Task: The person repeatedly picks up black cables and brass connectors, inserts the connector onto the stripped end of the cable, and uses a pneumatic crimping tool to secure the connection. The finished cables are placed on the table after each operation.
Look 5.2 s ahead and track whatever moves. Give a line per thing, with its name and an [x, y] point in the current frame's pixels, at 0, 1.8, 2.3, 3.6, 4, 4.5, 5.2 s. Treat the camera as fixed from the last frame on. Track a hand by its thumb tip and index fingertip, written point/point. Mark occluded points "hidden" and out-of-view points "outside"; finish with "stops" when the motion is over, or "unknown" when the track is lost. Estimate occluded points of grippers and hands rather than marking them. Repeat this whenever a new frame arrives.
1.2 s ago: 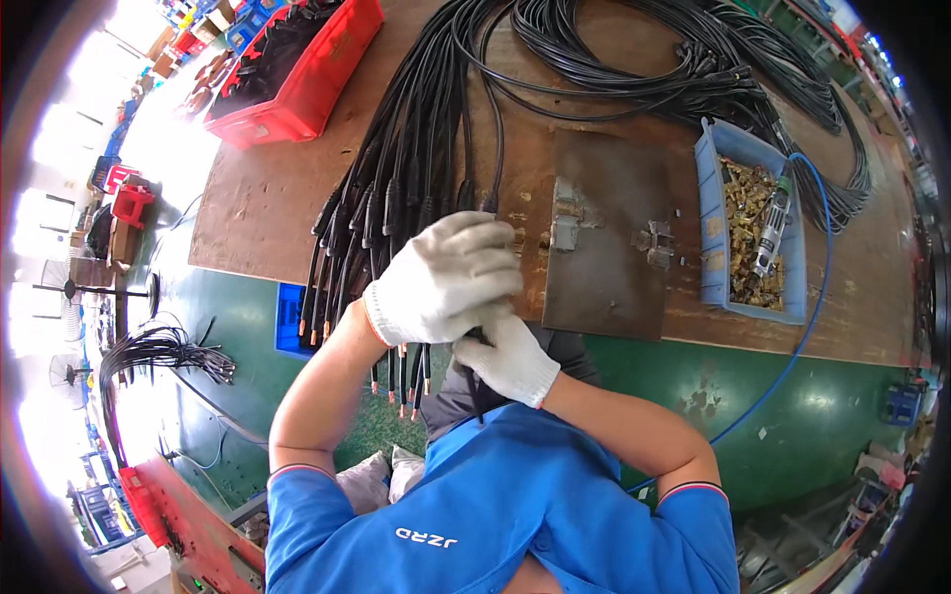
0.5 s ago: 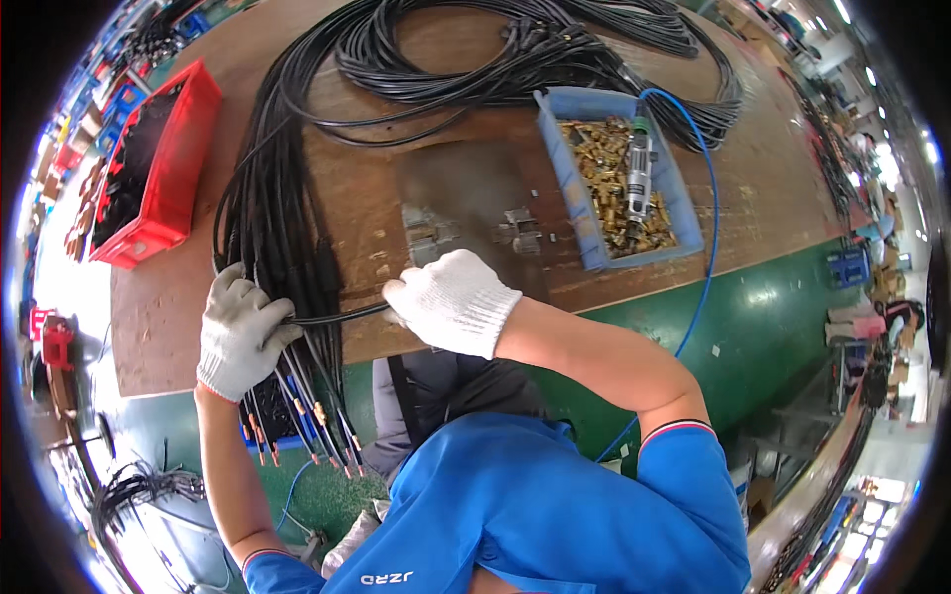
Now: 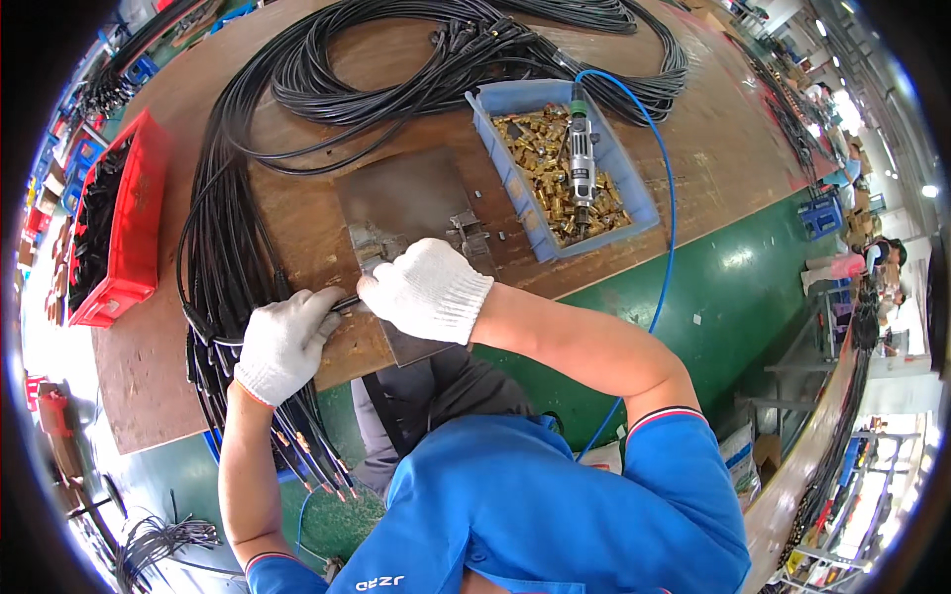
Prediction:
pneumatic tool with blue hose: [581, 156] [581, 156] [581, 156] [581, 156] [581, 156] [581, 156] [629, 122]
black cable with sleeve: [226, 342] [231, 340] [232, 340] [243, 325] [255, 323] stops
brass connector: hidden [388, 235] [381, 242] [369, 253] [378, 253] [390, 248] [385, 248]
left hand: [332, 319]/[334, 294] [336, 291]/[350, 246] [338, 289]/[353, 242] [350, 272]/[348, 258] [360, 270]/[359, 256] [365, 265]/[364, 253] [363, 261]/[361, 251]
right hand: [379, 297]/[386, 288] [410, 231]/[397, 218] [406, 240]/[391, 228] [383, 248]/[377, 238] [383, 243]/[382, 233] [508, 160]/[509, 145] [631, 100]/[615, 92]

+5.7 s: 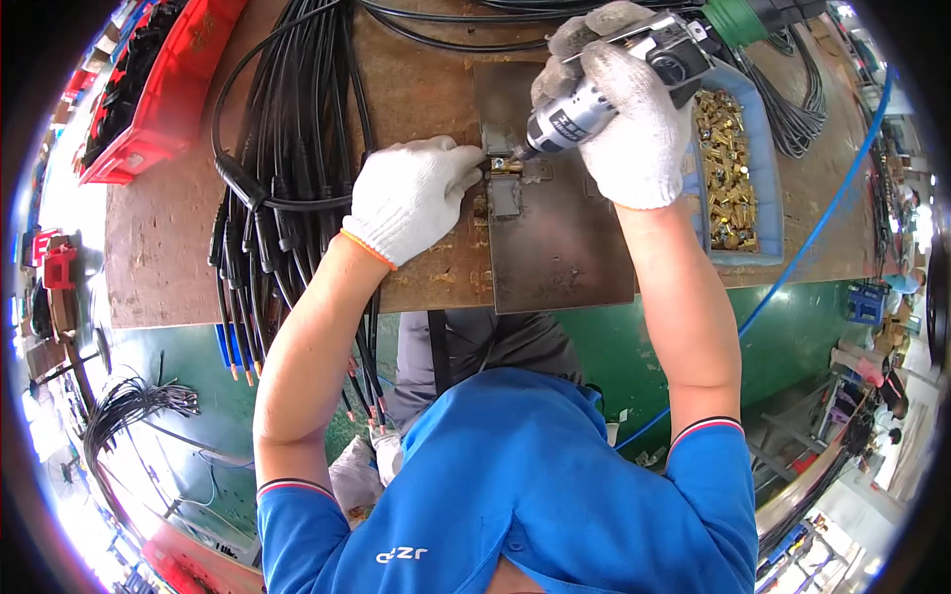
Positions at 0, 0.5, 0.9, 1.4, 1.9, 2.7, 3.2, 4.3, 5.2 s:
pneumatic tool with blue hose: [632, 77] [566, 76] [556, 86] [557, 92] [748, 107] [748, 154] [748, 162] stops
black cable with sleeve: [309, 205] [309, 204] [311, 202] [310, 206] [296, 212] [268, 260] [296, 255] [409, 243] [527, 319]
brass connector: [507, 165] [506, 165] [504, 169] [505, 167] [499, 162] [519, 194] [537, 205] [621, 177] [525, 278]
left hand: [471, 173]/[472, 159] [467, 174]/[471, 161] [463, 173]/[472, 159] [460, 171]/[473, 158] [466, 167]/[465, 151] [474, 215]/[473, 193] [496, 234]/[493, 205] [317, 228]/[324, 180] [476, 298]/[469, 242]
right hand: [593, 53]/[614, 23] [493, 130]/[492, 69] [549, 62]/[505, 58] [470, 106]/[482, 68] [742, 17]/outside [713, 111]/[726, 97] [550, 196]/[530, 190] [649, 166]/[613, 153] [542, 291]/[536, 261]

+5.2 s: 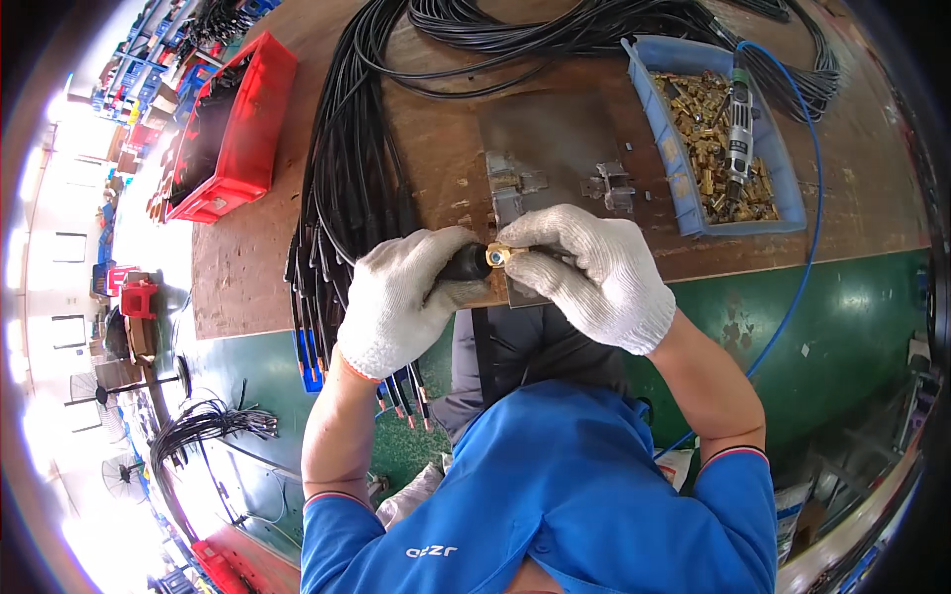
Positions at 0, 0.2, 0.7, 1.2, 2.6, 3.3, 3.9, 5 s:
black cable with sleeve: [461, 263] [467, 264] [487, 249] [451, 140] [462, 195] [498, 86] stops
brass connector: [499, 255] [496, 259] [502, 245] hidden [509, 208] hidden hidden hidden
left hand: [479, 286]/[468, 240] [484, 287]/[473, 238] [458, 274]/[478, 204] [426, 134]/[448, 108] [394, 145]/[463, 148] [387, 202]/[468, 193] [300, 238]/[325, 226] [399, 303]/[388, 263]
right hand: [514, 264]/[508, 242] [509, 267]/[507, 245] [508, 248]/[505, 231] [527, 114]/[507, 127] [472, 237]/[475, 175] [595, 17]/[588, 9] [428, 333]/[434, 316] [444, 312]/[437, 277]

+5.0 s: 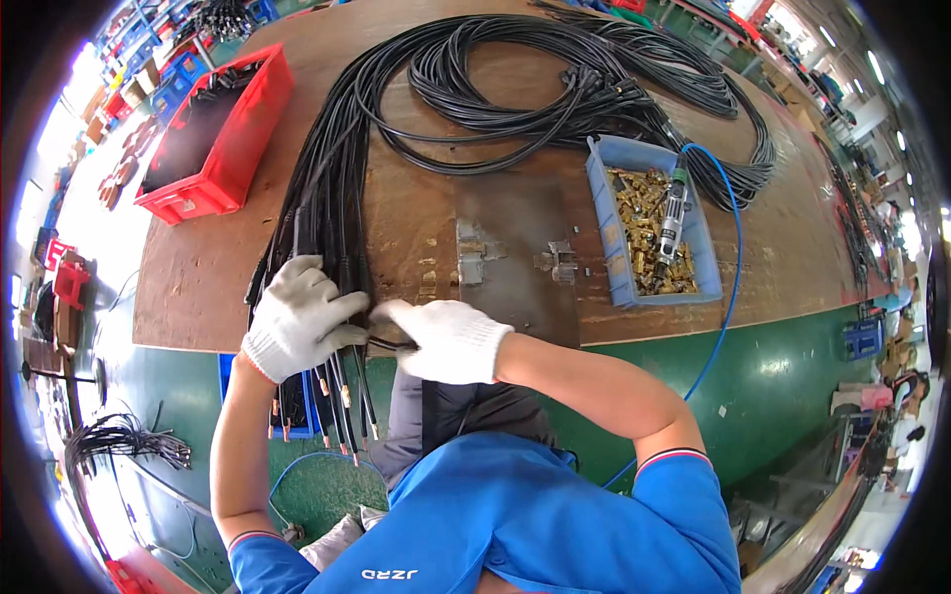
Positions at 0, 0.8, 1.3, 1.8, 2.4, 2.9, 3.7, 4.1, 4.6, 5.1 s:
black cable with sleeve: [380, 340] [316, 282] [318, 286] [323, 287] [316, 288] [318, 287] [319, 287] [321, 273] stops
brass connector: hidden hidden hidden [644, 235] [492, 262] [489, 261] [468, 263] [467, 244] [468, 250] [474, 249]
left hand: [362, 342]/[358, 303] [428, 303]/[440, 280] [435, 293]/[446, 272] [444, 297]/[471, 268] [429, 285]/[463, 251] [428, 282]/[465, 248] [442, 278]/[444, 263] [445, 257]/[447, 245] stops
right hand: [401, 355]/[395, 323] [479, 298]/[488, 294] [640, 256]/[647, 251] [649, 237]/[647, 222] [513, 260]/[499, 247] [511, 259]/[494, 249] [480, 265]/[474, 256] [479, 247]/[476, 234] [475, 245]/[479, 237] [626, 195]/[643, 179]

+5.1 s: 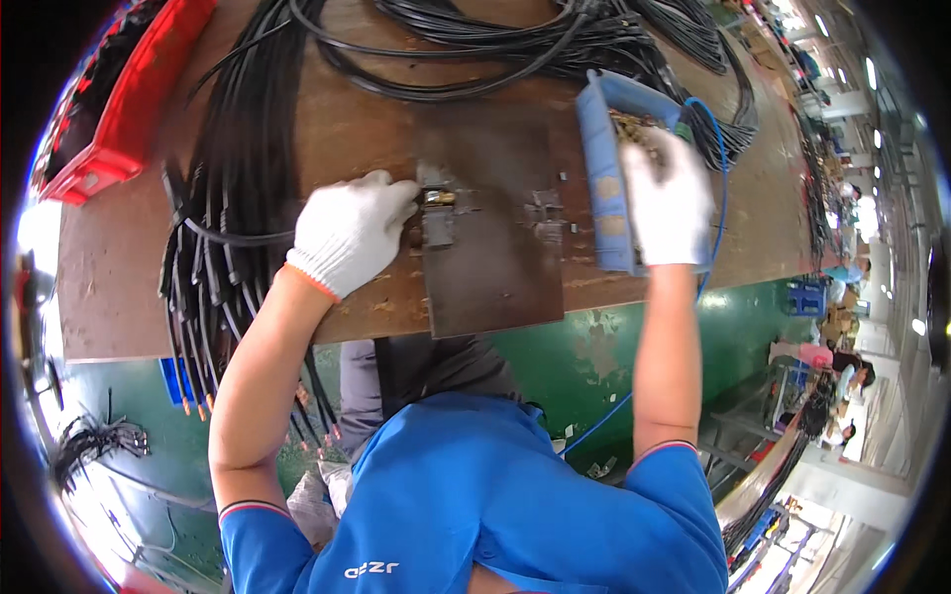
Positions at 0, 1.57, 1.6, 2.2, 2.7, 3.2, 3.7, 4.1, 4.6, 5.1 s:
pneumatic tool with blue hose: [684, 137] [520, 107] [513, 104] [495, 119] [515, 103] [688, 161] [673, 183] stops
black cable with sleeve: [250, 239] [249, 236] [249, 236] [252, 236] [247, 228] [229, 258] [234, 270] [243, 272] [316, 230] [349, 212]
brass connector: [438, 196] [442, 198] [441, 196] [441, 199] [439, 192] [435, 213] [449, 219] [457, 232] [533, 161] [599, 174]
left hand: [405, 208]/[408, 196] [405, 207]/[407, 196] [404, 206]/[406, 197] [401, 207]/[401, 203] [402, 203]/[407, 188] [399, 228]/[402, 208] [408, 238]/[407, 219] [418, 260]/[420, 229] [194, 202]/[206, 156] [256, 213]/[268, 172]
right hand: [631, 151]/[651, 135] [458, 144]/[466, 96] [442, 155]/[447, 104] [415, 148]/[428, 111] [455, 102]/[471, 69] [687, 122]/[690, 131] [578, 156]/[581, 132] [468, 226]/[450, 219] [555, 147]/[529, 145] [624, 169]/[594, 156]

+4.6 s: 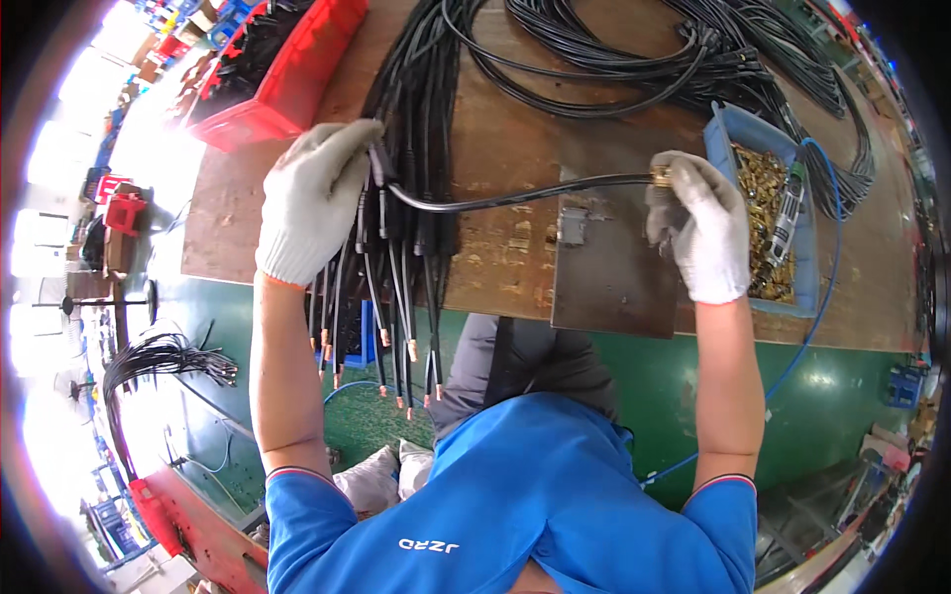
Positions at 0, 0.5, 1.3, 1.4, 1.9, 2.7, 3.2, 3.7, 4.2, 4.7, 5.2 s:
black cable with sleeve: [468, 205] [498, 197] [487, 268] [491, 272] [526, 288] [545, 293] [558, 291] [554, 238] [541, 161] [555, 80] [560, 96]
brass connector: [660, 177] [716, 195] [575, 285] [575, 292] [573, 298] [576, 294] [582, 296] hidden hidden hidden hidden
left hand: [359, 162]/[375, 128] [411, 188]/[427, 155] [479, 286]/[484, 236] [483, 289]/[488, 234] [521, 308]/[528, 262] [528, 307]/[537, 268] [527, 301]/[548, 266] [513, 250]/[535, 211] [584, 241]/[553, 189] [623, 92]/[625, 123] [601, 119]/[617, 122]
right hand: [678, 165]/[657, 162] [737, 191]/[712, 178] [577, 301]/[580, 269] [576, 311]/[583, 281] [580, 318]/[585, 294] [584, 310]/[587, 289] [590, 301]/[593, 291] [570, 240]/[570, 220] [627, 158]/[605, 162] [638, 92]/[602, 97] [599, 99]/[573, 107]

